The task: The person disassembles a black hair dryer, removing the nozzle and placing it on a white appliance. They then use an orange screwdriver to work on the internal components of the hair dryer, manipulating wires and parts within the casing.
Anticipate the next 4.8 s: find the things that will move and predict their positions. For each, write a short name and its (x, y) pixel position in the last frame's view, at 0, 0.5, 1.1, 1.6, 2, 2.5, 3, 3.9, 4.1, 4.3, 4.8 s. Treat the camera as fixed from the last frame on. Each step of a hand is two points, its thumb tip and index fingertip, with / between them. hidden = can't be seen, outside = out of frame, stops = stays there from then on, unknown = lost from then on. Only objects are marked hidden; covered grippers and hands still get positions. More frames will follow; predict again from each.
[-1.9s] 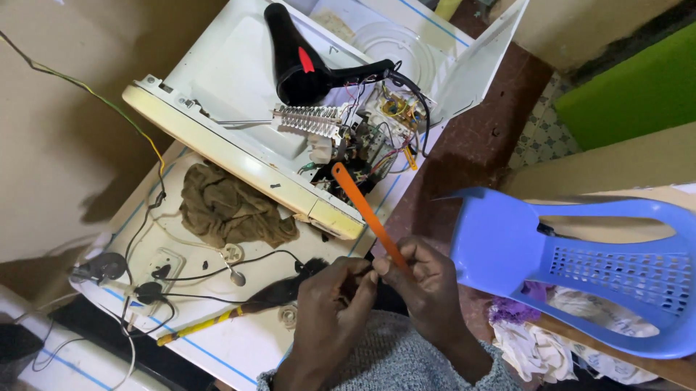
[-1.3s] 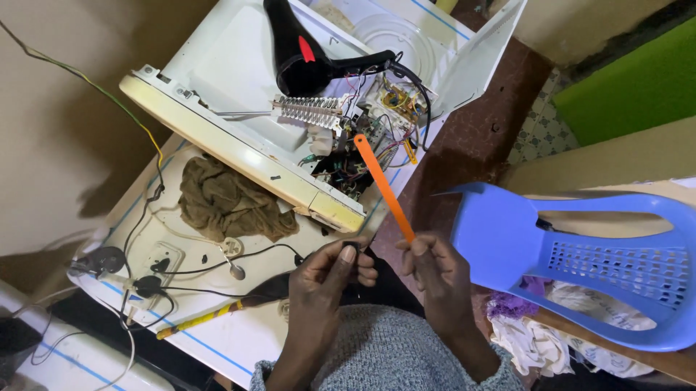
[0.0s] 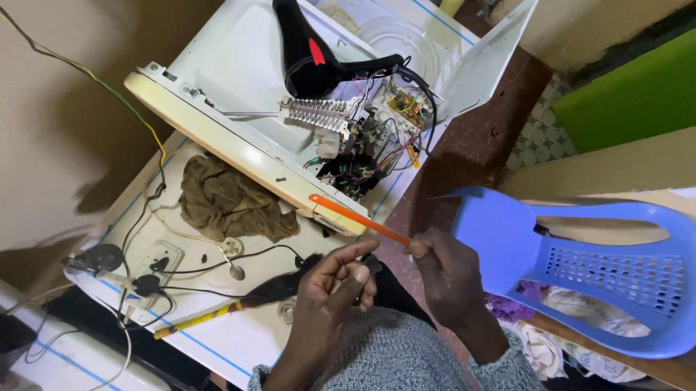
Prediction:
orange hacksaw blade: (370, 224) (346, 238) (349, 237) (351, 230) (359, 254) (379, 218) (337, 257) (379, 205) (362, 224) (354, 226) (368, 236)
small black plastic piece: (371, 264) (373, 275) (369, 275) (379, 284) (372, 273) (364, 257) (357, 262) (379, 271) (374, 277) (375, 275) (360, 263)
left hand: (367, 270)/(376, 243) (366, 277)/(372, 271) (363, 276)/(370, 271) (372, 282)/(379, 279) (373, 270)/(374, 274) (355, 253)/(366, 240) (356, 263)/(368, 256) (372, 273)/(378, 268) (379, 284)/(388, 282) (374, 280)/(390, 278) (359, 271)/(367, 252)
right hand: (417, 245)/(410, 257) (396, 246)/(398, 257) (398, 244)/(404, 258) (401, 248)/(400, 259) (384, 272)/(386, 280) (417, 254)/(401, 258) (391, 269)/(387, 284) (390, 259)/(388, 266) (377, 261)/(380, 270) (373, 258)/(377, 270) (393, 247)/(388, 257)

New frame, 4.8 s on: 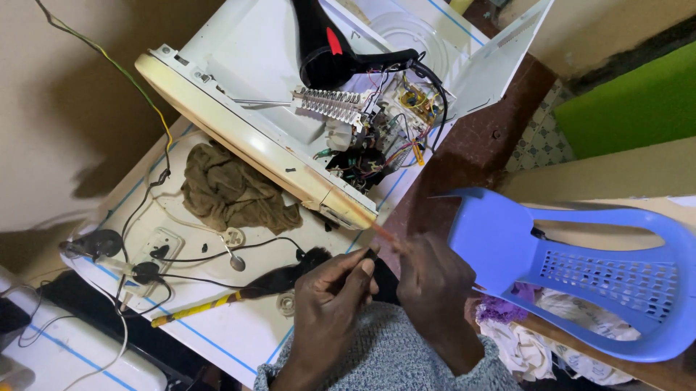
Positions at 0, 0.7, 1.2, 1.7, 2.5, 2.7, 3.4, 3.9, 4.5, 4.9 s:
orange hacksaw blade: (378, 229) (338, 237) (396, 208) (434, 188) (388, 199) (370, 213) (375, 220) (368, 202) (367, 202) (332, 220)
small black plastic piece: (371, 255) (381, 261) (390, 257) (402, 252) (389, 249) (391, 251) (382, 252) (379, 249) (376, 243) (372, 243)
left hand: (370, 263)/(378, 245) (378, 263)/(393, 259) (386, 264)/(398, 254) (405, 261)/(409, 242) (391, 255)/(397, 237) (391, 259)/(399, 244) (382, 261)/(384, 253) (373, 255)/(382, 246) (370, 251)/(376, 241) (376, 253)/(388, 251)
right hand: (403, 241)/(398, 251) (384, 264)/(397, 270) (424, 237)/(418, 234) (414, 248)/(413, 256) (431, 224)/(428, 235) (423, 234)/(417, 234) (432, 235)/(427, 246) (416, 232)/(410, 235) (412, 228)/(409, 235) (388, 234)/(388, 247)

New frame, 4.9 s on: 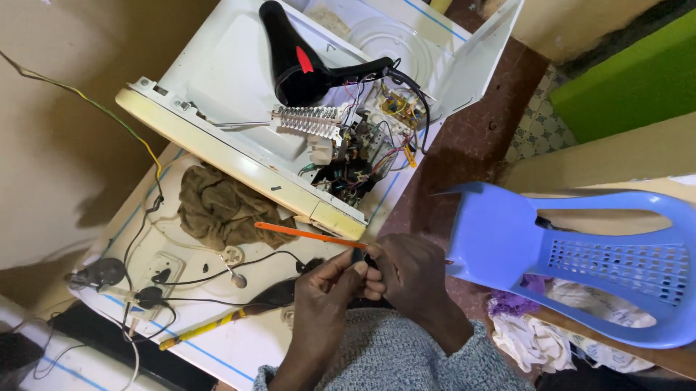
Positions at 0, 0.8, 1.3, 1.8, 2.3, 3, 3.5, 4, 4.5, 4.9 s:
orange hacksaw blade: (319, 237) (314, 241) (328, 215) (326, 211) (363, 207) (341, 219) (330, 233) (330, 235) (331, 244) (342, 228)
small black plastic piece: (360, 256) (359, 255) (351, 255) (347, 258) (352, 259) (355, 266) (346, 255) (349, 259) (352, 264) (354, 277)
left hand: (365, 266)/(377, 263) (353, 259)/(370, 273) (345, 263)/(359, 250) (343, 268)/(353, 255) (349, 268)/(358, 252) (353, 267)/(345, 263) (342, 257)/(344, 247) (340, 266)/(349, 250) (345, 265)/(352, 264) (350, 276)/(351, 270)
right hand: (375, 247)/(378, 258) (370, 259)/(372, 270) (375, 239)/(370, 250) (375, 237)/(370, 249) (381, 244)/(372, 246) (360, 248)/(360, 253) (376, 258)/(372, 260) (383, 251)/(376, 257) (384, 255)/(380, 264) (388, 245)/(383, 252)

